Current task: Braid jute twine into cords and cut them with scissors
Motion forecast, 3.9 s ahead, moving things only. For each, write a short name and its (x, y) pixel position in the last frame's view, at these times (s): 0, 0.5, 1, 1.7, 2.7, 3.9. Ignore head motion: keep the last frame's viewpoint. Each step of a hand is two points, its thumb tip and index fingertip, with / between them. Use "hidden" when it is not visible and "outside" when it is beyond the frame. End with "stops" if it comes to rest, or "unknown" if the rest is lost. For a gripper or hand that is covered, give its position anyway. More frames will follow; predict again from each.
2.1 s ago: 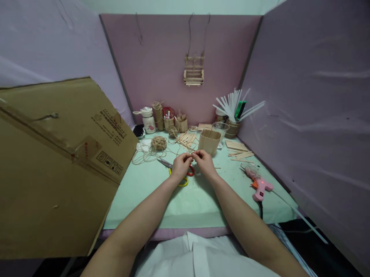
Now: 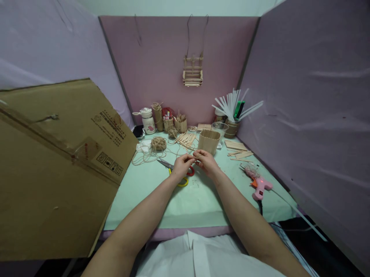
left hand: (195, 159)/(195, 159) (201, 164)/(201, 164) (191, 155)/(192, 155) stops

